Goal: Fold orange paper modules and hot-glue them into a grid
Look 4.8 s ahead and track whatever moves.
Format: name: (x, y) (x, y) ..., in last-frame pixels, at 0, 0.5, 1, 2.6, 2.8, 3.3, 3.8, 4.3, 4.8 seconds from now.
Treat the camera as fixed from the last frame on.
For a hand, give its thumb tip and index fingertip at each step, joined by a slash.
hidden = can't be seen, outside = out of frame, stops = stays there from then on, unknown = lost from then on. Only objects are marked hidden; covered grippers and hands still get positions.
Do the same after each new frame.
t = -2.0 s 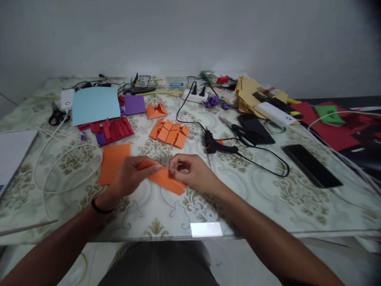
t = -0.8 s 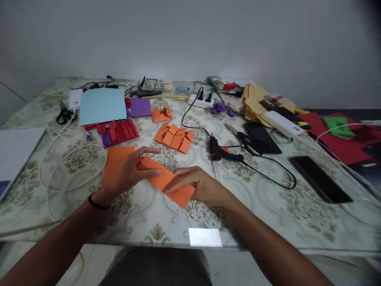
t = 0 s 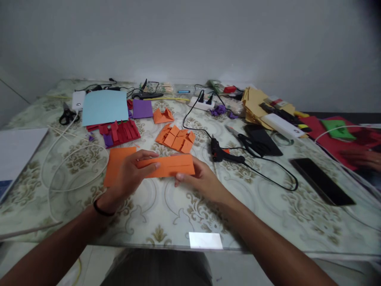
folded orange paper strip: (167, 167) (170, 180) (168, 180) (165, 194) (163, 191) (166, 179) (163, 196) stops
left hand: (161, 165)/(159, 160) (169, 181)/(167, 182) (170, 182)/(167, 179) (170, 178)/(171, 181) (170, 179)/(172, 177) (169, 178)/(167, 174) (168, 179)/(163, 177) stops
right hand: (175, 176)/(172, 161) (172, 173)/(174, 172) (173, 170)/(174, 167) (169, 173)/(176, 181) (171, 170)/(175, 172) (177, 166)/(180, 161) (170, 176)/(171, 174) stops

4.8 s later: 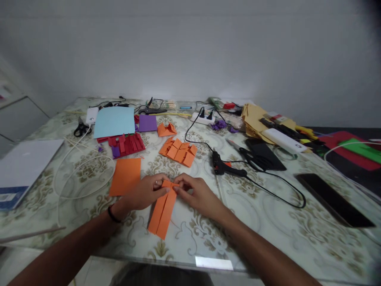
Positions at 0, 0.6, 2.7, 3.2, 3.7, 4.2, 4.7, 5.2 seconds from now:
folded orange paper strip: (163, 208) (164, 199) (165, 192) (168, 187) (168, 192) (170, 190) (170, 186) (172, 185)
right hand: (173, 186)/(174, 187) (177, 179)/(178, 180) (172, 184)/(180, 194) (175, 180)/(184, 190) (173, 184)/(179, 187) (175, 182)/(182, 177) (176, 180)/(183, 169) (178, 180)/(183, 173)

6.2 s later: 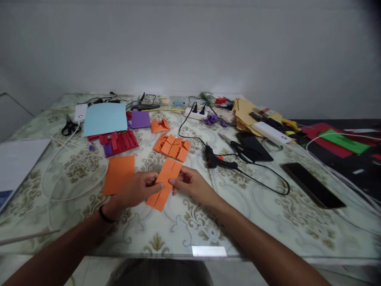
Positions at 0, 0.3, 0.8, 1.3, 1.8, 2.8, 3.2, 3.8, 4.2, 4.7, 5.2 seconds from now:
folded orange paper strip: (164, 184) (175, 176) (164, 176) (163, 164) (167, 161) (167, 163) (167, 167) (166, 169) (164, 172) (162, 172) (161, 174)
left hand: (163, 184)/(157, 189) (155, 174)/(155, 162) (164, 179)/(163, 180) (165, 183)/(162, 170) (166, 185)/(168, 176) (165, 185)/(166, 185) (163, 183)/(159, 185) (163, 180)/(152, 177) (168, 183)/(163, 184) (167, 181)/(157, 189) (166, 181)/(161, 188)
right hand: (167, 182)/(166, 177) (176, 177)/(175, 175) (176, 185)/(166, 180) (167, 181)/(167, 173) (170, 184)/(170, 173) (172, 183)/(171, 183) (170, 183)/(175, 184) (168, 180)/(176, 183) (165, 180)/(174, 175) (165, 178)/(171, 187) (166, 179)/(171, 187)

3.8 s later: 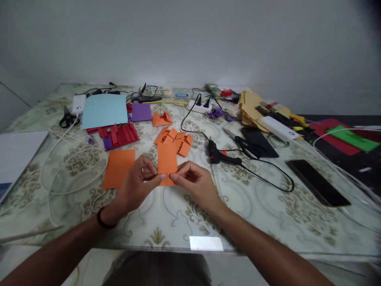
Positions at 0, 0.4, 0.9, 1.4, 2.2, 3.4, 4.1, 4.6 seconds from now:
folded orange paper strip: (167, 164) (165, 167) (164, 166) (162, 169) (165, 166) (166, 183) (167, 175) (166, 179)
left hand: (165, 175)/(153, 172) (169, 178)/(164, 179) (169, 176)/(158, 184) (167, 176)/(162, 183) (171, 178)/(164, 185) (168, 181)/(157, 189) (166, 175)/(167, 166) (165, 174)/(167, 173)
right hand: (169, 175)/(178, 179) (167, 176)/(176, 170) (167, 173)/(173, 182) (167, 173)/(172, 182) (167, 174)/(173, 182) (168, 173)/(172, 179) (172, 173)/(176, 163) (169, 172)/(171, 173)

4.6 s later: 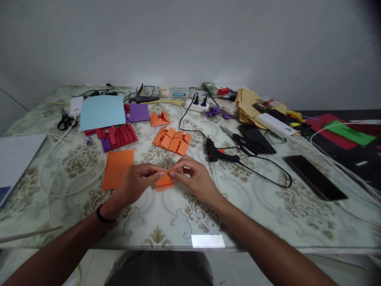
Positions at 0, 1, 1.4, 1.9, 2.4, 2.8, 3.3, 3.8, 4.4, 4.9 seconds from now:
folded orange paper strip: (164, 179) (164, 168) (158, 179) (163, 176) (165, 171) stops
left hand: (164, 174)/(165, 173) (163, 172)/(159, 170) (158, 175)/(155, 178) (164, 177)/(160, 168) (161, 179)/(164, 181) (162, 179)/(163, 173) (165, 178)/(165, 179) (164, 175)/(160, 181) (166, 177)/(159, 178) (164, 176)/(155, 158)
right hand: (167, 172)/(170, 172) (171, 174)/(177, 172) (171, 186)/(167, 183) (167, 191)/(161, 185) (169, 191)/(164, 180) (170, 181)/(169, 182) (168, 175)/(172, 175) (167, 174)/(171, 178) (168, 171)/(176, 174) (166, 172)/(168, 175)

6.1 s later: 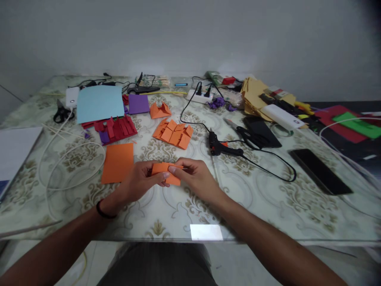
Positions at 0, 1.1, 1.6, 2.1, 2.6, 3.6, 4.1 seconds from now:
folded orange paper strip: (167, 172) (163, 175) (161, 169) (162, 168) (161, 167) (165, 177) (166, 179)
left hand: (170, 175)/(167, 177) (167, 176)/(158, 184) (165, 171)/(165, 180) (166, 170)/(165, 178) (164, 167)/(163, 176) (165, 171)/(152, 179) (168, 173)/(161, 178)

